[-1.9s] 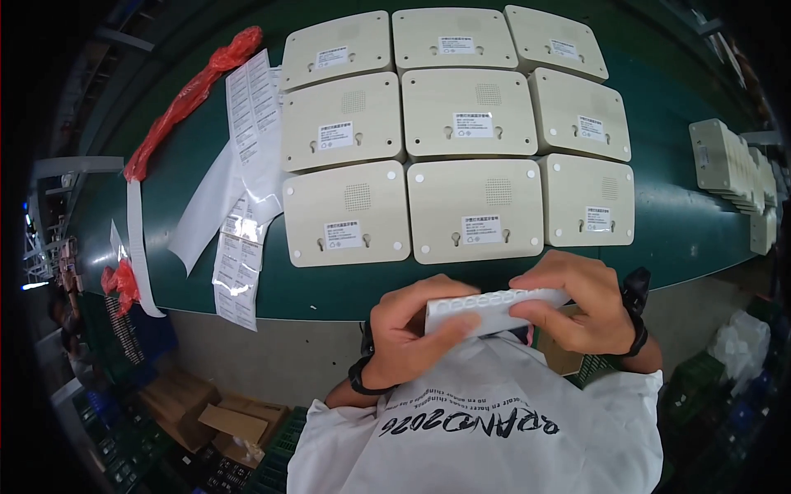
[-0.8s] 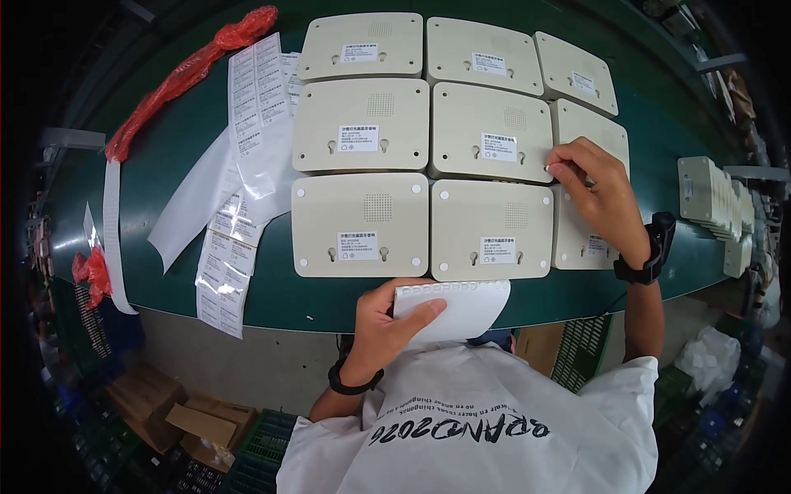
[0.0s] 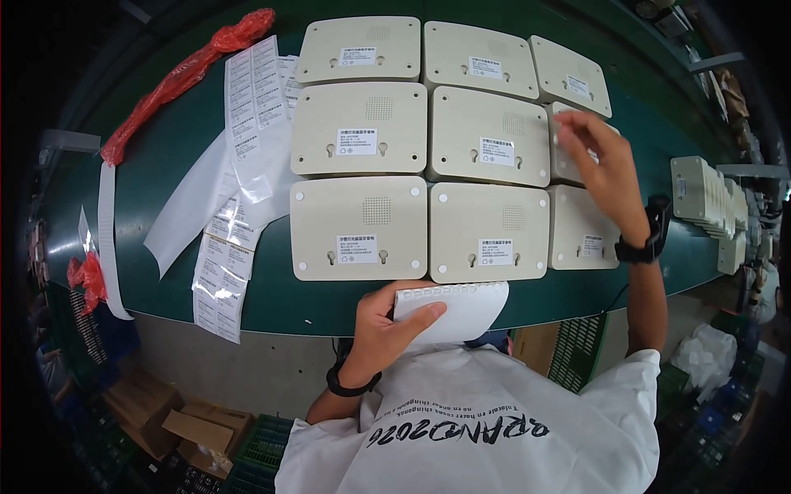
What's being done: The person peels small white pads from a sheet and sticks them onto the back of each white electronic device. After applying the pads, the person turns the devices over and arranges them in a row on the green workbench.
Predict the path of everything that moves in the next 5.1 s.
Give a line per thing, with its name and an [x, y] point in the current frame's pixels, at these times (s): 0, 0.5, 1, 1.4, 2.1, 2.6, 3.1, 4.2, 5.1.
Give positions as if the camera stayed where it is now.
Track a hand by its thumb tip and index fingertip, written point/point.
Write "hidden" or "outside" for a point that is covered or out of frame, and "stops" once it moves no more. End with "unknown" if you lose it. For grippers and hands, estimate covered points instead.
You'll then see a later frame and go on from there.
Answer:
white sheet of adhesive pads: [455, 312] [456, 313] [456, 313] [452, 319] [430, 329] [412, 314] stops
left hand: [439, 311]/[433, 290] [441, 313]/[436, 292] [443, 312]/[438, 291] [436, 326]/[431, 302] [426, 334]/[423, 308] [405, 310]/[401, 288] stops
right hand: [566, 137]/[557, 123] [545, 114]/[541, 103] [546, 111]/[551, 101] [539, 113]/[545, 107] [481, 318]/[474, 301] [481, 259]/[479, 244] [463, 156]/[462, 151] [471, 163]/[458, 146] [467, 112]/[453, 99]

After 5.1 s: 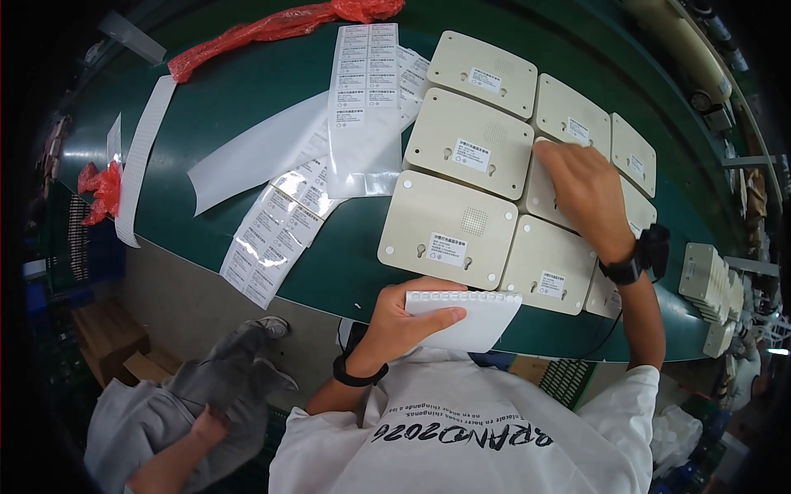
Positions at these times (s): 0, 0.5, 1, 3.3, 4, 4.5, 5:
white sheet of adhesive pads: [467, 319] [466, 323] [464, 326] [448, 315] stops
left hand: [460, 316]/[461, 291] [459, 324]/[456, 298] [455, 328]/[453, 306] [439, 308]/[438, 285] stops
right hand: [554, 162]/[548, 147] [550, 231]/[538, 201] [518, 320]/[513, 302] [530, 189]/[527, 183] [536, 137]/[531, 127] [550, 147]/[537, 131] [544, 206]/[525, 187]

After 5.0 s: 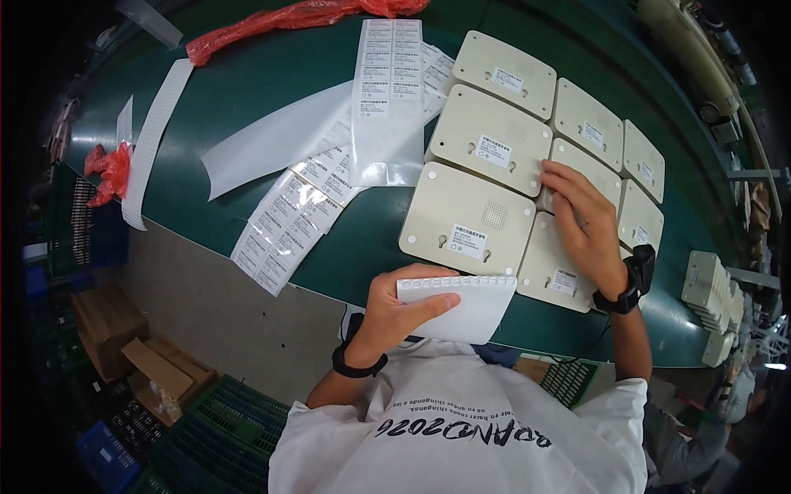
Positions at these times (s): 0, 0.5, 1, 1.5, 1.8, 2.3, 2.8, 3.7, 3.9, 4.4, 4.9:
white sheet of adhesive pads: [462, 309] [469, 317] [478, 325] [467, 334] [460, 331] [448, 308] [455, 306] stops
left hand: [454, 301]/[454, 278] [459, 319]/[454, 299] [469, 315]/[465, 296] [469, 321]/[464, 309] [461, 316]/[448, 308] [444, 290]/[416, 298] [442, 291]/[422, 297] [445, 288]/[435, 288] [443, 288]/[435, 286] [442, 289]/[439, 280] [441, 290]/[434, 290]
right hand: [559, 205]/[543, 185] [517, 314]/[514, 290] [505, 323]/[505, 305] [480, 320]/[468, 305] [471, 306]/[461, 294] [455, 270]/[446, 257] [469, 141]/[466, 136] [470, 158]/[454, 141] [484, 104]/[475, 88] [475, 96]/[467, 77] [493, 109]/[471, 89]

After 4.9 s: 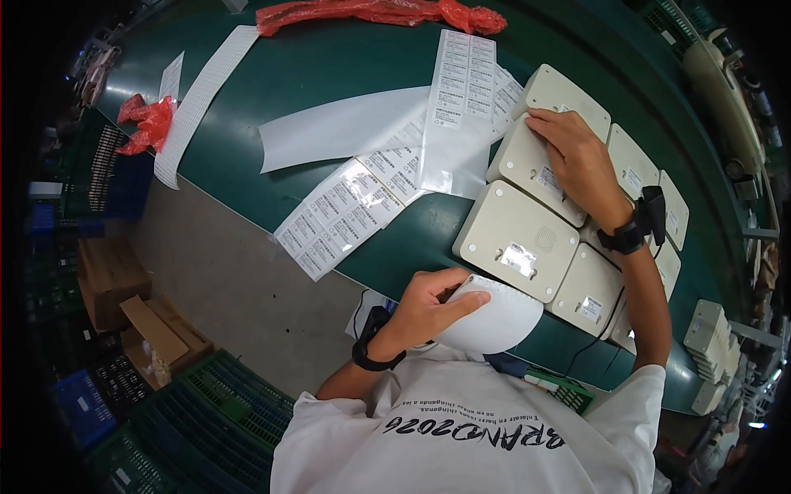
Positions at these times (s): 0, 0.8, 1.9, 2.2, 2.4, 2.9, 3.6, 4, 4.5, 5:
left hand: [484, 300]/[475, 299] [482, 305]/[476, 297] [470, 295]/[465, 288] [470, 295]/[467, 285] stops
right hand: [552, 142]/[536, 119] [509, 296]/[507, 286] [600, 149]/[600, 142] [596, 150]/[604, 133] [599, 148]/[610, 127] [592, 147]/[605, 116] [605, 114]/[602, 121] [603, 117]/[602, 122] [601, 115]/[601, 118] [580, 119]/[581, 99]

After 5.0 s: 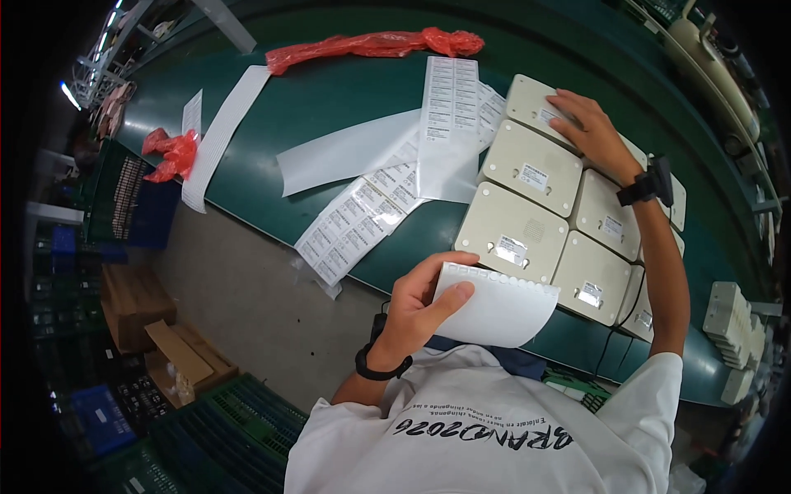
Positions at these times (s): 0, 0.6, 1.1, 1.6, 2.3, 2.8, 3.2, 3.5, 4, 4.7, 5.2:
left hand: [470, 286]/[473, 269] [500, 310]/[499, 294] [468, 283]/[466, 270] [470, 287]/[468, 271] unknown
right hand: [558, 120]/[557, 102] [524, 303]/[518, 281] [536, 134]/[534, 131] [519, 111]/[521, 110] [525, 111]/[526, 109] [523, 112]/[525, 111] [522, 114]/[525, 108] [522, 111]/[520, 106] [523, 109]/[513, 103] [531, 80]/[526, 78] [531, 89]/[524, 81]

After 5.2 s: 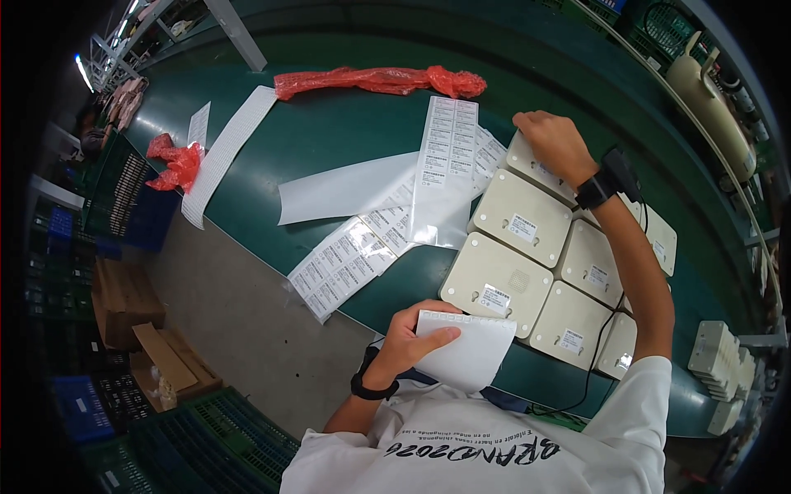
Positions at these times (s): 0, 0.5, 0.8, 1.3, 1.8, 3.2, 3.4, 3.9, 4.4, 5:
white sheet of adhesive pads: [465, 348] [466, 349] [464, 349] [465, 350] [465, 348] [516, 366] [493, 362] [498, 367] stops
left hand: [455, 333]/[456, 315] [456, 335]/[456, 316] [455, 335]/[455, 317] [455, 338]/[456, 319] [454, 337]/[455, 318] [501, 362]/[502, 340] [487, 357]/[486, 336] [488, 365]/[489, 342] unknown
right hand: [531, 134]/[524, 125] [539, 136]/[529, 122] [534, 133]/[527, 124] [530, 127]/[528, 122] [540, 144]/[529, 128] [565, 343]/[561, 335] [617, 236]/[613, 229] [589, 207]/[587, 196] [592, 221]/[586, 204] [598, 201]/[597, 190]

